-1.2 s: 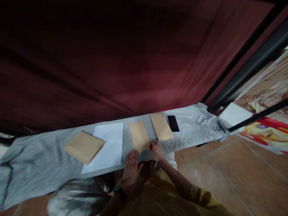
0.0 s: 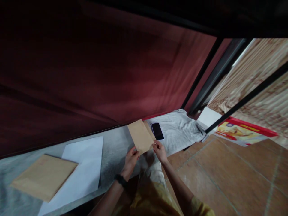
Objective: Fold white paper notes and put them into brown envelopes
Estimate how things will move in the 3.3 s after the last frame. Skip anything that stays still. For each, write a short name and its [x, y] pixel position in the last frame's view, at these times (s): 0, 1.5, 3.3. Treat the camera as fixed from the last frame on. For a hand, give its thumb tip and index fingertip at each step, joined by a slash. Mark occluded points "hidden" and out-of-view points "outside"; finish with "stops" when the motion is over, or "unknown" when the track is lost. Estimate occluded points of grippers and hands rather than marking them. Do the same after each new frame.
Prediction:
left hand: [141, 152]/[139, 148] [145, 151]/[142, 144] [140, 126]/[141, 125]
right hand: [153, 144]/[152, 143] [156, 143]/[156, 142] [152, 148]/[151, 155]

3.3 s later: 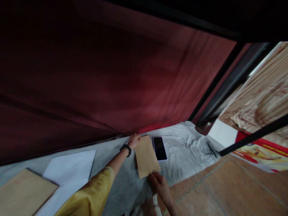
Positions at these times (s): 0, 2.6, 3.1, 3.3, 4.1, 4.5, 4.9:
white paper sheet: [68, 178] [68, 178] [68, 178] [68, 178] [68, 178] [68, 178] [63, 196]
left hand: [140, 140]/[142, 138] [140, 163]/[139, 157] [145, 154]/[146, 151] unknown

